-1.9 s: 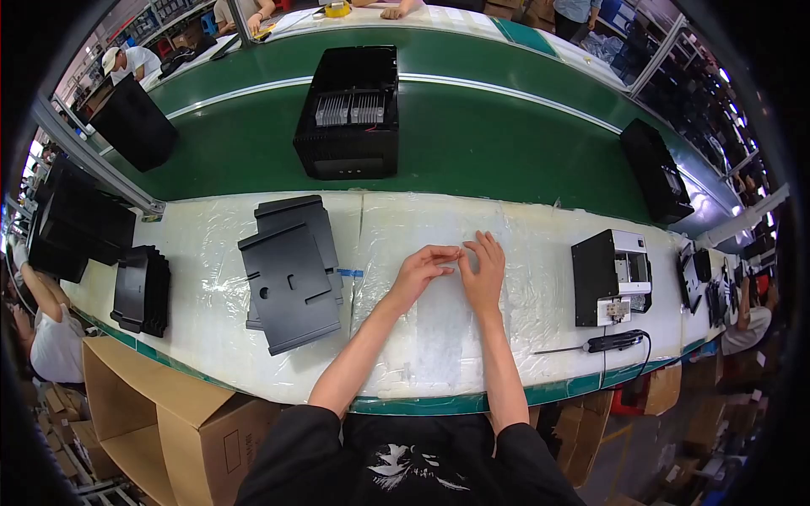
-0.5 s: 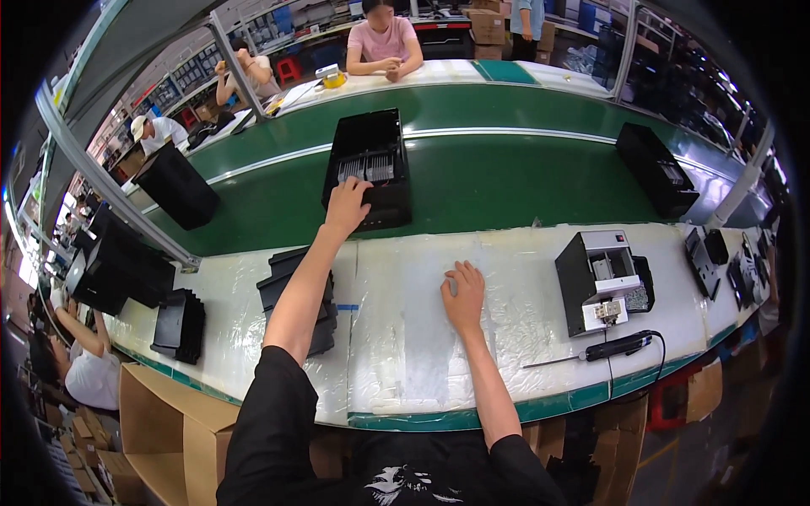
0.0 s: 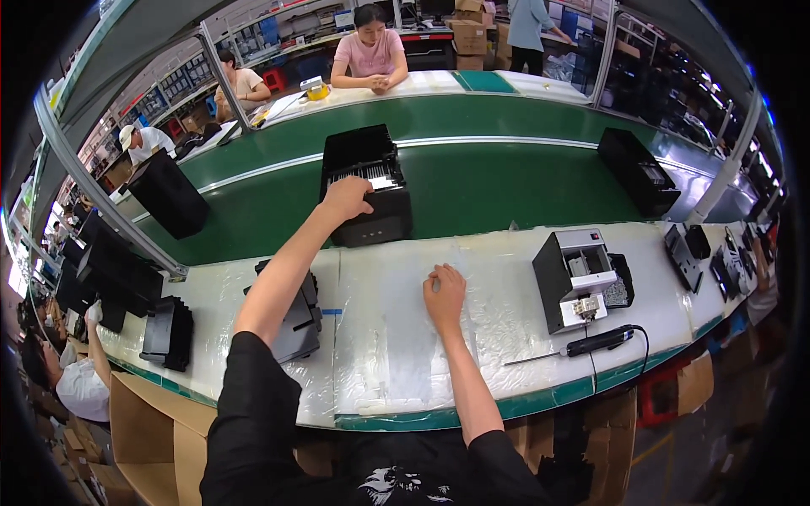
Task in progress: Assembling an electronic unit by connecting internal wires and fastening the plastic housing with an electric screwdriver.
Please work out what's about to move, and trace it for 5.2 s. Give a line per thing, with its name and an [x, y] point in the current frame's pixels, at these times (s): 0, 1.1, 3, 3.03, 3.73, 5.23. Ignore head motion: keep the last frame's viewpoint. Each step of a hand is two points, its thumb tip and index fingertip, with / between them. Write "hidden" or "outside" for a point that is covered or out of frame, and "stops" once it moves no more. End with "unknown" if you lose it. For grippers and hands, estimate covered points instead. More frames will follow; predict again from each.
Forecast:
black electronic unit housing: [364, 183] [362, 302] [381, 297] [381, 297] [386, 298] [381, 315]
bundled black power cord: hidden [370, 267] [472, 377] [472, 378] [475, 380] [480, 403]
black plastic divider panel: [291, 316] [291, 316] [291, 316] [291, 316] [291, 316] [335, 281]
left hand: [366, 213]/[367, 195] [437, 364]/[429, 342] [427, 375]/[424, 366] [427, 376]/[423, 366] [433, 379]/[431, 368] [275, 309]/[270, 294]
right hand: [432, 278]/[434, 273] [434, 294]/[422, 280] [458, 372]/[465, 379] [456, 374]/[465, 380] [457, 377]/[459, 381] [431, 335]/[457, 273]

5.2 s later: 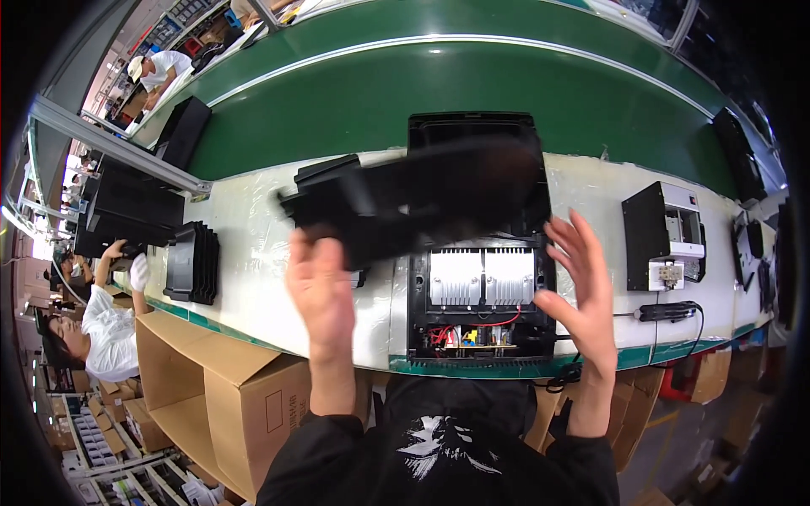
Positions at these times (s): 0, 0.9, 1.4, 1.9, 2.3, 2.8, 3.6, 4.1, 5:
black electronic unit housing: [480, 250] [480, 250] [479, 245] [478, 243] [479, 242] [481, 242] [483, 238] [485, 236] [508, 236]
black plastic divider panel: [411, 202] [505, 164] [489, 162] [466, 180] [453, 203] [457, 214] [502, 219] stops
black electric screwdriver: [666, 311] [666, 311] [666, 311] [666, 311] [666, 311] [666, 311] [661, 310] [660, 309] [751, 351]
left hand: [326, 246]/[318, 223] [414, 205]/[410, 191] [411, 233]/[410, 189] [416, 237]/[411, 191] [420, 234]/[413, 194] [418, 234]/[411, 195] [414, 238]/[411, 195] [412, 237]/[411, 196] [437, 295]/[424, 222]
right hand: [538, 292]/[572, 213] [552, 228]/[570, 177] [535, 173]/[527, 130] [512, 182]/[495, 148] [485, 203]/[459, 177] [475, 216]/[451, 175] [589, 241]/[589, 211] [672, 293]/[677, 313] unknown

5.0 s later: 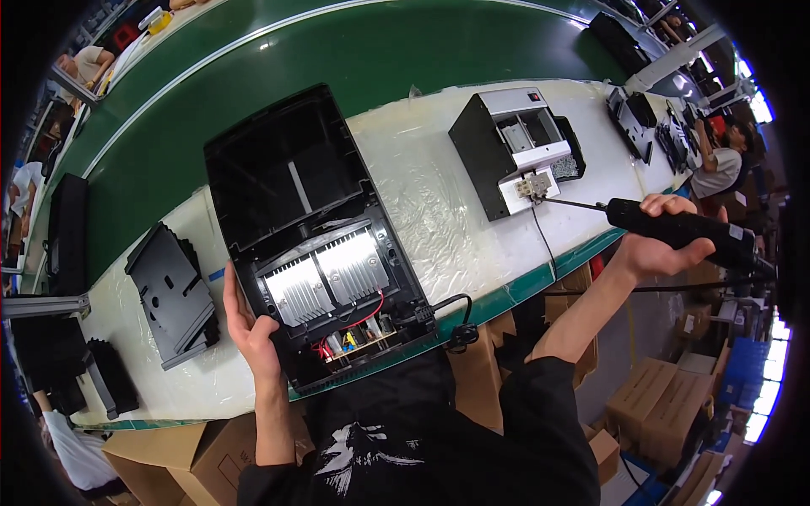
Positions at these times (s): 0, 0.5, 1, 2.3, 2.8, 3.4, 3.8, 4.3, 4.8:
black electronic unit housing: [314, 235] [315, 241] [316, 247] [316, 255] [318, 257] [311, 250] [318, 248] [315, 251] [322, 244]
black electric screwdriver: [677, 230] [614, 78] [731, 320] [564, 393] [565, 382] [688, 372] [691, 248] [657, 128] [630, 102]
left hand: [273, 325]/[232, 262] [274, 324]/[233, 261] [276, 319]/[241, 255] [274, 321]/[239, 259] [276, 320]/[238, 257] [272, 318]/[236, 262] [273, 319]/[237, 259] [271, 319]/[234, 259] [282, 304]/[246, 253]
right hand: [713, 255]/[717, 202] [617, 45]/[605, 55] unknown

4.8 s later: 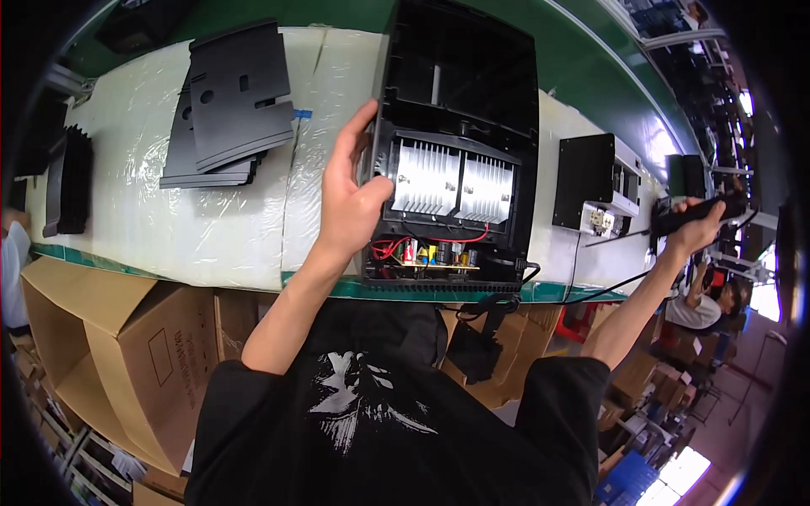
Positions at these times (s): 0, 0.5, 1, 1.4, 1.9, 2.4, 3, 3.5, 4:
black electronic unit housing: [456, 149] [451, 150] [435, 149] [438, 147] [441, 145] [434, 133] [450, 137] [470, 206] [473, 224]
bundled black power cord: [494, 305] [494, 305] hidden hidden hidden hidden hidden hidden [348, 259]
black plastic divider panel: [458, 114] [458, 114] [458, 114] [458, 114] [458, 114] [458, 114] [458, 114] [512, 210] [484, 238]
black electric screwdriver: [694, 214] [716, 376] [534, 388] [489, 367] [485, 360] [469, 370] [597, 360] [662, 372] [556, 343]
left hand: [384, 178]/[376, 105] [379, 185]/[368, 109] [371, 189]/[370, 119] unknown
right hand: [719, 205]/[704, 196] [729, 454]/[738, 412] [609, 503]/[566, 461] [512, 484]/[487, 422] [458, 395]/[442, 387] [549, 406]/[413, 366] [621, 484]/[707, 303] [674, 357]/[694, 338] [534, 335]/[560, 320]

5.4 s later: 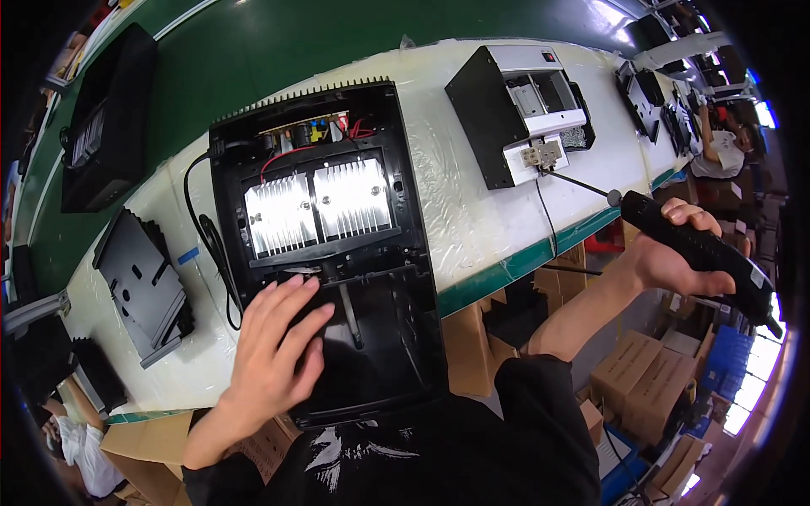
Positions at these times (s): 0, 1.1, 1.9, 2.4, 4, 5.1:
black electronic unit housing: [329, 250] [333, 257] [336, 265] [335, 270] [340, 264] hidden
black electric screwdriver: [696, 253] [729, 309] [633, 390] [538, 361] [579, 380] [700, 180]
left hand: [309, 343]/[325, 310] [286, 371]/[243, 300] [301, 385]/[254, 321] [296, 396]/[247, 335] [297, 386]/[253, 320] unknown

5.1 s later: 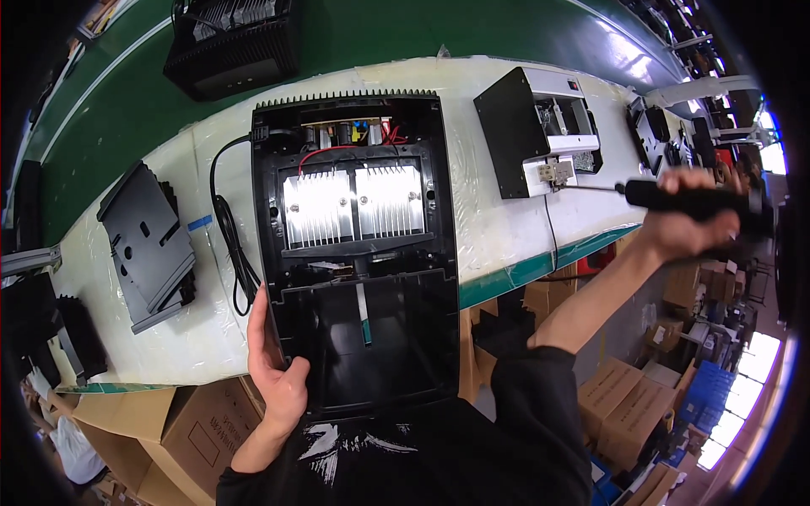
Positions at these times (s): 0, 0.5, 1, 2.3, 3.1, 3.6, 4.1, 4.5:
black electronic unit housing: hidden [359, 254] [330, 265] hidden [326, 241] [304, 242] [296, 254] [346, 254]
black electric screwdriver: [694, 205] [675, 133] outside [243, 356] [217, 367] [198, 387] [172, 407] [718, 368]
right hand: [734, 228]/[713, 169] [713, 115]/[684, 79] unknown

